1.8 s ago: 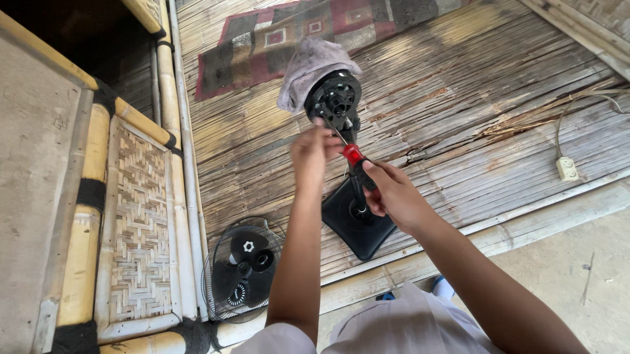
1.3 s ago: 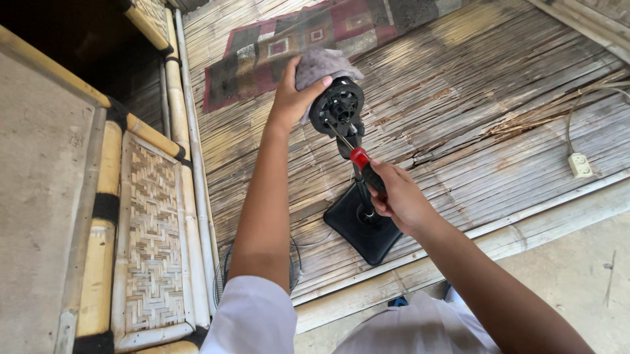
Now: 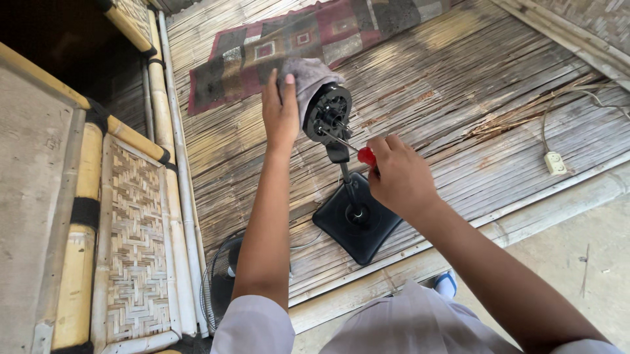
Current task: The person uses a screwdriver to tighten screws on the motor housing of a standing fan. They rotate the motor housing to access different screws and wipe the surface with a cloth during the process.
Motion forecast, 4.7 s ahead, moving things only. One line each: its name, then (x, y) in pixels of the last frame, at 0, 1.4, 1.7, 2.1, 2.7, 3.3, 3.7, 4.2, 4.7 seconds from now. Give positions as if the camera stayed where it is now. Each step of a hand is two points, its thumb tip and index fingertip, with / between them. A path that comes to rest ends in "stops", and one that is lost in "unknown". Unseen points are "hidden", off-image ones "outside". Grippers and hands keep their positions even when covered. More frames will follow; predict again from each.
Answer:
red and black screwdriver: (365, 155) (375, 164) (375, 165) (376, 159) (378, 158) (378, 154) (375, 161) stops
grey-purple cloth: (307, 79) (300, 103) stops
black standing fan's motor housing: (326, 110) (326, 114) (328, 114) (330, 115) (332, 116) (326, 127) stops
left hand: (289, 78)/(273, 69) (325, 138)/(327, 149) (327, 139)/(329, 151) (331, 140)/(330, 153) (333, 140)/(331, 153) (367, 153)/(377, 158) (366, 164)/(376, 148) (365, 155)/(373, 141) (363, 157)/(373, 144)
right hand: (373, 170)/(372, 149) (376, 175)/(380, 155) (375, 173)/(378, 160) (381, 163)/(380, 168) (381, 161)/(386, 168) (378, 176)/(383, 151) (394, 178)/(399, 171) (390, 189)/(393, 167) (392, 187)/(391, 164)

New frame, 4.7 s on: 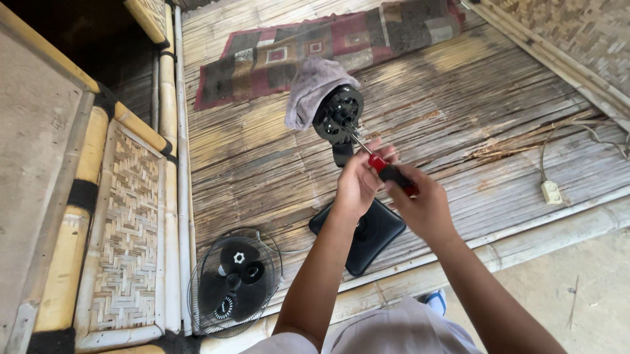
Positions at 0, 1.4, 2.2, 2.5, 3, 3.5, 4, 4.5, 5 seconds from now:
red and black screwdriver: (377, 163) (398, 186) (466, 184) (522, 195) (470, 190) (438, 182) (448, 188) (444, 190) (403, 183)
black standing fan's motor housing: (337, 111) (337, 111) (337, 111) (337, 111) (337, 111) (343, 130) (341, 130) (340, 129) (332, 124)
left hand: (369, 154)/(380, 144) (343, 138)/(348, 138) (398, 202)/(402, 202) (432, 314)/(434, 318) (430, 318)/(433, 313) (335, 161)/(329, 151) (326, 156)/(327, 149) (331, 148)/(327, 146) (328, 154)/(324, 154)
right hand: (393, 185)/(395, 164) (405, 210)/(415, 188) (470, 212)/(481, 190) (517, 220)/(536, 204) (473, 212)/(484, 194) (445, 205)/(452, 186) (454, 212)/(461, 193) (449, 214)/(456, 196) (411, 208)/(414, 188)

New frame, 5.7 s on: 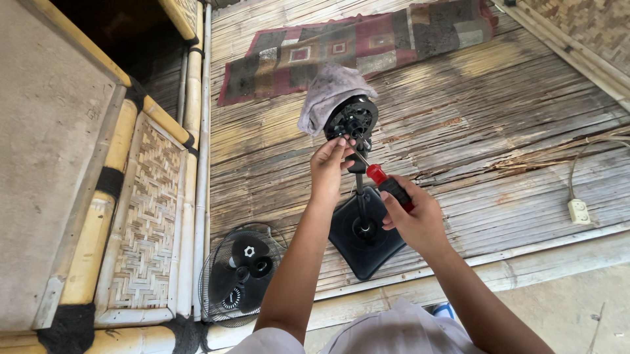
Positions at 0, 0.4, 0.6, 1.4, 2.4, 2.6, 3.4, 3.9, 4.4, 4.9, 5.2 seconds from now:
red and black screwdriver: (376, 174) (370, 167) (365, 172) (363, 173) (369, 170) (371, 172) (423, 174) (506, 199) (507, 229) (488, 207) (423, 169)
left hand: (342, 141)/(349, 137) (348, 142)/(355, 146) (348, 144)/(357, 141) (347, 142)/(360, 140) (334, 130)/(340, 131) (332, 128)/(337, 130) (348, 150)/(350, 155) (430, 319)/(429, 320) (424, 326)/(421, 323) (353, 163)/(351, 157) (337, 131)/(337, 119)
right hand: (383, 194)/(385, 180) (372, 196)/(379, 168) (375, 193)/(386, 166) (363, 205)/(378, 184) (390, 202)/(385, 174) (391, 204)/(390, 178) (427, 207)/(446, 187) (503, 229)/(526, 213) (519, 251)/(527, 238) (500, 228)/(506, 215) (439, 193)/(447, 172)

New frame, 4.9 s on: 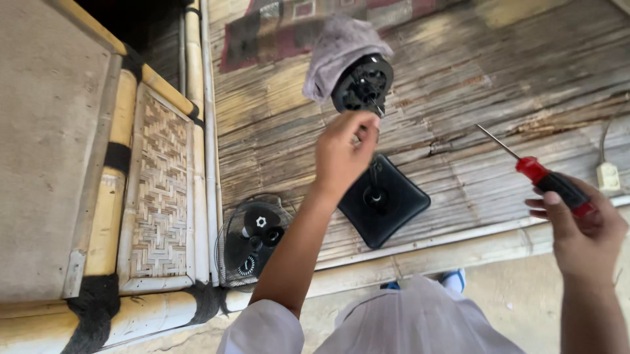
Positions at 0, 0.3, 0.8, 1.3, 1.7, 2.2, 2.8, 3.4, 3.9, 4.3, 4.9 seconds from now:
red and black screwdriver: (533, 170) (460, 130) (448, 132) (422, 123) (413, 119) (412, 117) (399, 118) (391, 115) (398, 127) (392, 114) (397, 121)
black standing fan's motor housing: (361, 84) (366, 82) (368, 82) (371, 81) (370, 79) (370, 78) (372, 76) (353, 81) (353, 81) (353, 81) (361, 78)
left hand: (379, 129)/(377, 121) (359, 93)/(359, 79) (360, 93)/(359, 84) (362, 92)/(361, 81) (357, 93)/(360, 77) (357, 92)/(360, 77) (358, 86)/(356, 77) (392, 111)/(401, 120) (390, 112)/(404, 104) (376, 109)/(389, 99) (359, 92)/(356, 78)
right hand: (548, 193)/(555, 179) (478, 157)/(487, 133) (466, 155)/(471, 135) (438, 144)/(444, 125) (428, 139)/(431, 121) (429, 137)/(431, 123) (406, 149)/(414, 116) (407, 155)/(399, 124) (407, 155)/(420, 129) (413, 151)/(415, 122) (411, 153)/(417, 132)

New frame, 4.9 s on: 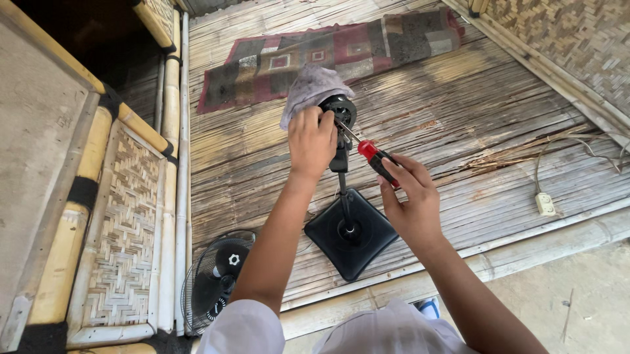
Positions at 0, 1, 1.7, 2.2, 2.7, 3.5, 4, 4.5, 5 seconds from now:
red and black screwdriver: (368, 150) (430, 150) (442, 173) (467, 208) (487, 233) (375, 240) (350, 240) stops
black standing fan's motor housing: (336, 114) (337, 126) (294, 172) stops
left hand: (333, 126)/(331, 114) (335, 135)/(325, 129) (321, 196)/(316, 195) (352, 269)/(356, 271) (413, 272)/(415, 273) (381, 240)/(374, 243) (356, 239)/(354, 241) (354, 241)/(354, 245) (353, 242)/(351, 247)
right hand: (381, 178)/(385, 160) (445, 172)/(456, 156) (467, 186)/(465, 172) (491, 217)/(486, 209) (509, 228)/(508, 224) (391, 220)/(390, 225) (358, 217)/(361, 217) (355, 215)/(359, 215) (376, 229)/(377, 229)

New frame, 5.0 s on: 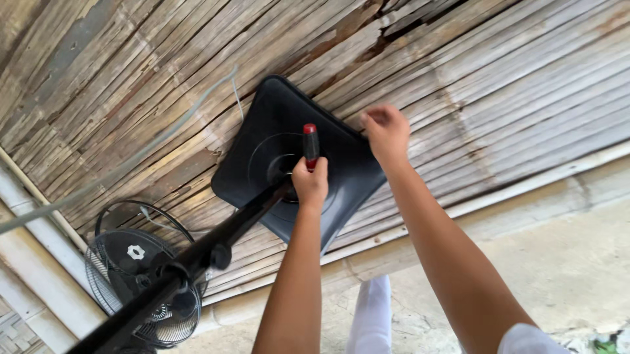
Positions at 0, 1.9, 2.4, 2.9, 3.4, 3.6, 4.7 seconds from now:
red and black screwdriver: (311, 155) hidden hidden outside outside outside hidden
right hand: (363, 116)/(367, 113) outside unknown

